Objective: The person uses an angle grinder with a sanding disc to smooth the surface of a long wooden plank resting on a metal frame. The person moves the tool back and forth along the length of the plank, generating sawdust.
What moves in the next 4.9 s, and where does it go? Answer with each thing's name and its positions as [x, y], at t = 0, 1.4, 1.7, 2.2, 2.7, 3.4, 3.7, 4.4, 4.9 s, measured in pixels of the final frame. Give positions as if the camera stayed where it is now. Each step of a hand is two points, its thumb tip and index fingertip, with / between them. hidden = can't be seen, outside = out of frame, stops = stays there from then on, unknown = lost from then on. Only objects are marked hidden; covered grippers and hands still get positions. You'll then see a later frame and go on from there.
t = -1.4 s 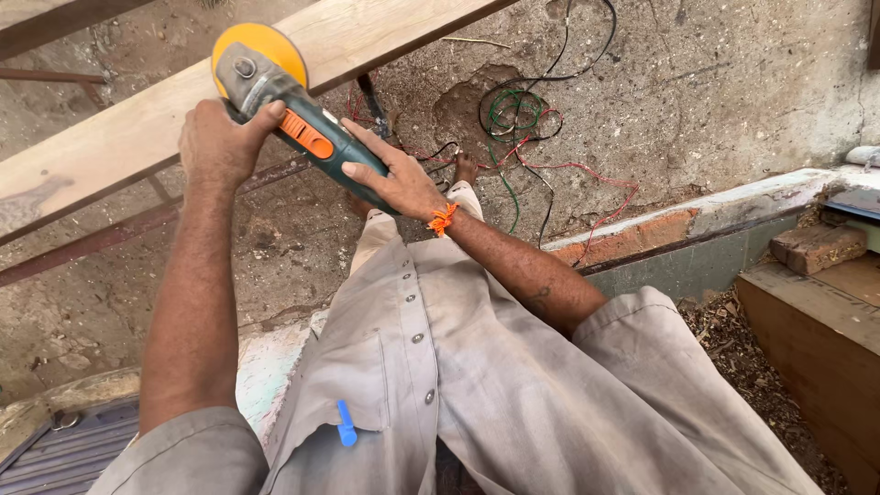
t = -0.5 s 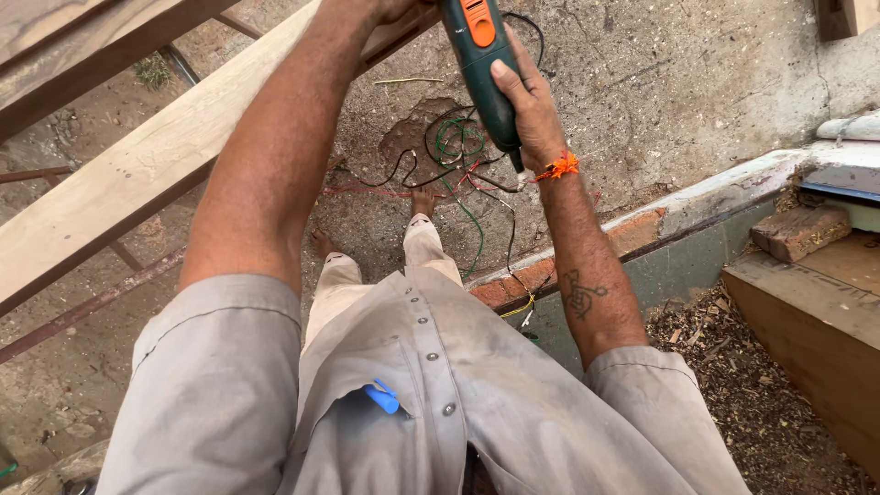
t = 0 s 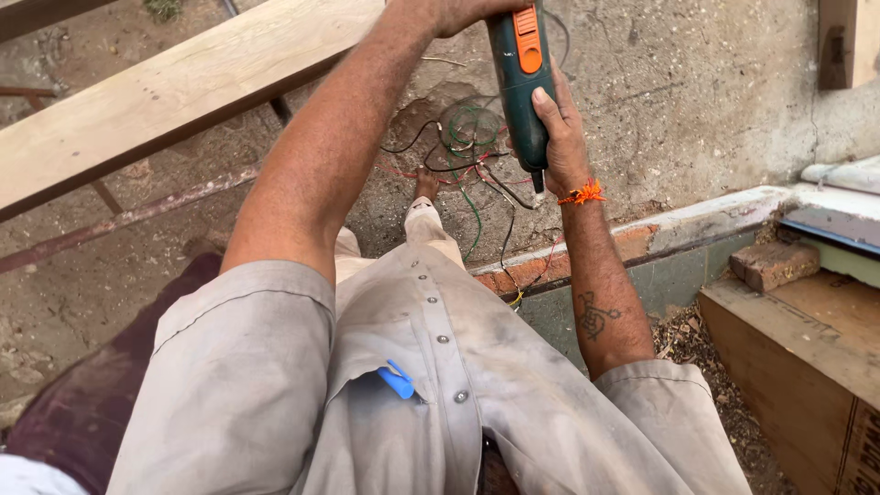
green angle grinder with yellow sanding disc: [523, 58] [171, 149] [135, 166] [372, 92] [290, 94] [109, 142] [314, 85] [199, 108] [147, 135]
right hand: [536, 92]/[543, 55] [209, 185]/[212, 134] [187, 201]/[190, 149] [406, 139]/[410, 99] [328, 137]/[332, 101] [109, 177]/[119, 105] [295, 106]/[329, 54] [192, 137]/[218, 77] [138, 163]/[144, 93]

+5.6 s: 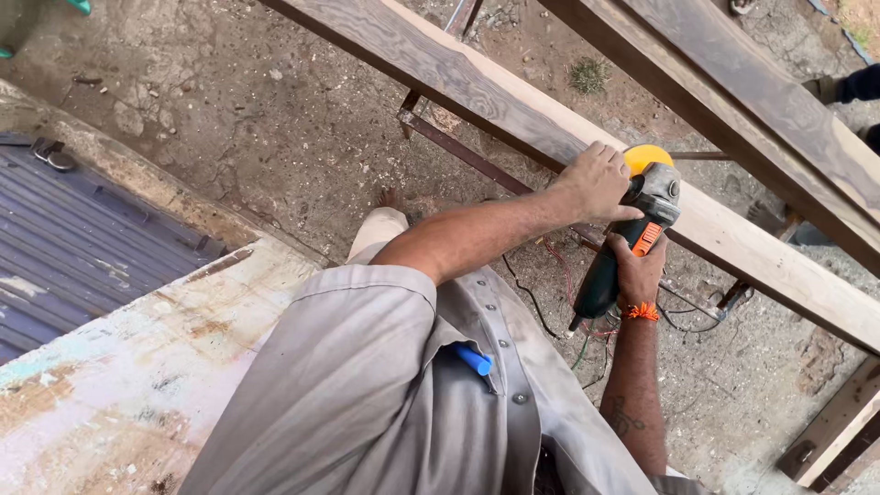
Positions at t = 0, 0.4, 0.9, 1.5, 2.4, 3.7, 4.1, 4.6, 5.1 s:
green angle grinder with yellow sanding disc: [635, 234] [531, 163] [285, 17] [486, 195] [755, 382] [738, 477] [744, 468] [770, 459] [758, 355]
long wooden plank with mortise hole: [557, 135] [557, 135] [557, 135] [557, 135] [557, 135] [607, 198] [611, 223] [613, 159] [564, 143]
left hand: [636, 217]/[608, 168] [549, 150]/[505, 125] unknown
right hand: [611, 235]/[639, 224] [510, 172]/[541, 151] [278, 46]/outside [473, 230]/[514, 187] [742, 374]/[745, 379] [748, 476]/[729, 463] [756, 467]/[740, 455] [775, 454]/[765, 443] [739, 357]/[758, 350]

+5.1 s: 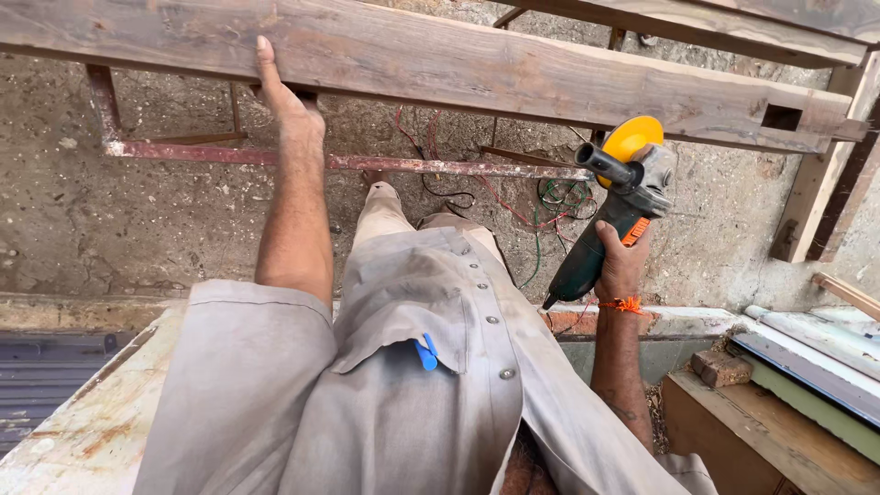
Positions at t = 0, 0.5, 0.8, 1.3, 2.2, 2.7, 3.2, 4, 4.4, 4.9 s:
green angle grinder with yellow sanding disc: [622, 214] [414, 150] [339, 123] outside [30, 58] outside [114, 88] [53, 100] [142, 72] [455, 142]
long wooden plank with mortise hole: [371, 52] [231, 49] stops
left hand: [268, 50]/[261, 72] [394, 151]/[352, 110] [341, 109]/[304, 93] outside [16, 43]/outside outside [81, 53]/[74, 35] [1, 61]/outside [123, 56]/[78, 51] [469, 128]/[426, 97]
right hand: [601, 225]/[622, 208] [404, 166]/[426, 144] [322, 138]/[356, 109] outside [19, 76]/[54, 33] outside [88, 85]/[127, 62] [77, 127]/[93, 88] [160, 120]/[181, 78] [457, 176]/[467, 153]

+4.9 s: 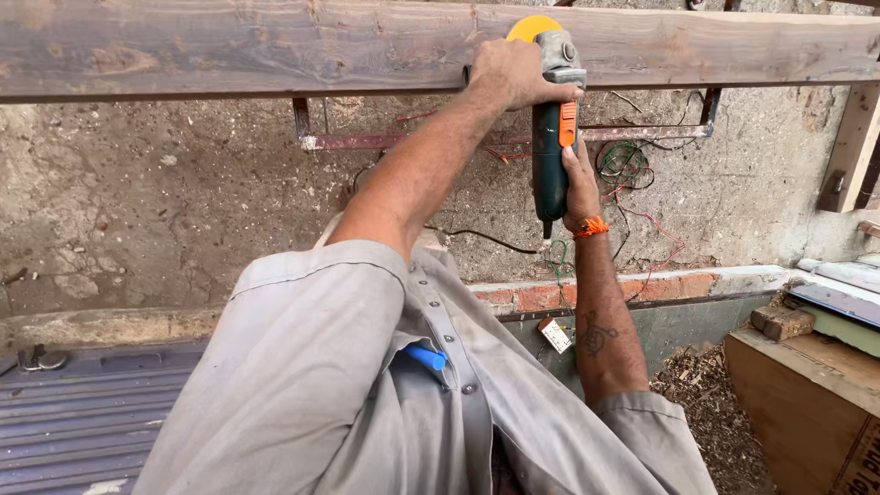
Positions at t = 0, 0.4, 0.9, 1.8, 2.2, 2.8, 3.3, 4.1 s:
green angle grinder with yellow sanding disc: [554, 117] [273, 131] [489, 135] [264, 127] [516, 90] [247, 68] [308, 91] [664, 96]
left hand: [575, 100]/[519, 79] [271, 117]/[226, 136] [486, 118]/[430, 131] [258, 110]/[207, 137] [527, 68]/[470, 59] [233, 43]/[171, 25] [291, 63]/[249, 97] [693, 76]/[628, 56]
right hand: [561, 148]/[560, 126] [316, 165]/[316, 121] [507, 168]/[509, 136] [307, 153]/[310, 118] [529, 122]/[520, 109] [281, 95]/[287, 89] [340, 129]/[344, 103] [671, 127]/[647, 124]

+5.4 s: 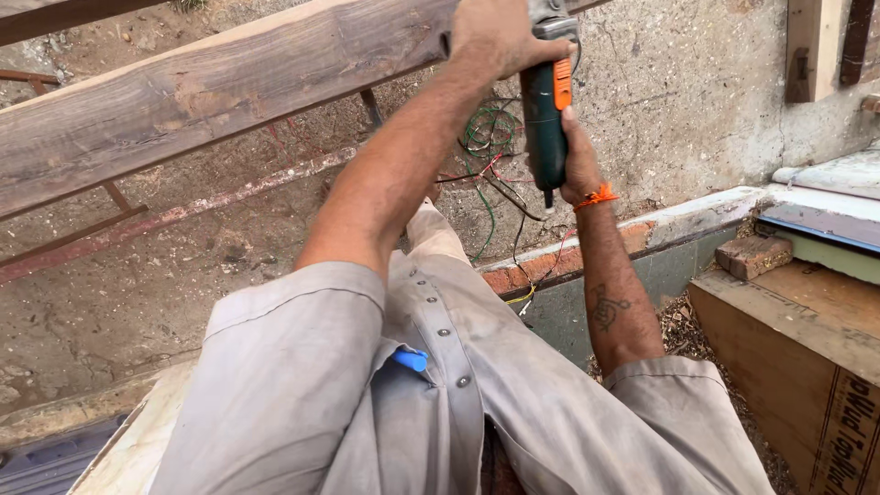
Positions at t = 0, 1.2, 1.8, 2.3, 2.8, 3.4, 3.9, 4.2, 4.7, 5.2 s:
green angle grinder with yellow sanding disc: [547, 80] [602, 35] [279, 172] [590, 14] [469, 37] [464, 100] [655, 30] [448, 101] [501, 133] [343, 165]
left hand: [567, 56]/[505, 28] [623, 0]/outside [261, 160]/[226, 192] outside [476, 13]/[406, 28] [452, 85]/[392, 106] outside [445, 87]/[382, 111] [502, 121]/[437, 136] [334, 154]/[277, 183]
right hand: [561, 113]/[531, 123] [622, 63]/[591, 69] [329, 202]/[326, 165] [609, 57]/[595, 42] [501, 80]/[486, 62] [506, 144]/[493, 115] [666, 66]/[642, 56] [493, 140]/[475, 112] [533, 173]/[518, 150] [387, 195]/[375, 168]

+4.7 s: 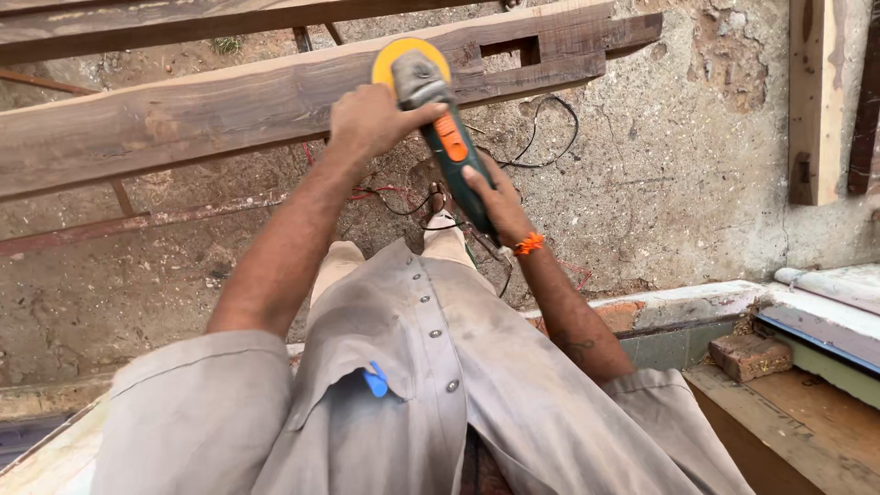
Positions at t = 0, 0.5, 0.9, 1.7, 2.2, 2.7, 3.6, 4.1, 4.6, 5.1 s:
green angle grinder with yellow sanding disc: [443, 132] [288, 138] [267, 133] [311, 100] [252, 136] [575, 77] [290, 109] [643, 45] [462, 112] [215, 149]
left hand: [438, 117]/[386, 128] [279, 124]/[229, 145] [250, 110]/[223, 122] [297, 83]/[251, 93] [232, 121]/[204, 138] [592, 43]/[529, 23] [277, 93]/[241, 112] [664, 4]/outside [463, 93]/[408, 102] [198, 133]/[182, 163]
right hand: [465, 172]/[465, 155] [319, 169]/[324, 149] [296, 162]/[313, 139] [339, 131]/[343, 120] [278, 170]/[302, 146] [585, 113]/[559, 123] [317, 144]/[330, 119] [659, 79]/[647, 70] [493, 151]/[486, 136] [242, 173]/[251, 145]

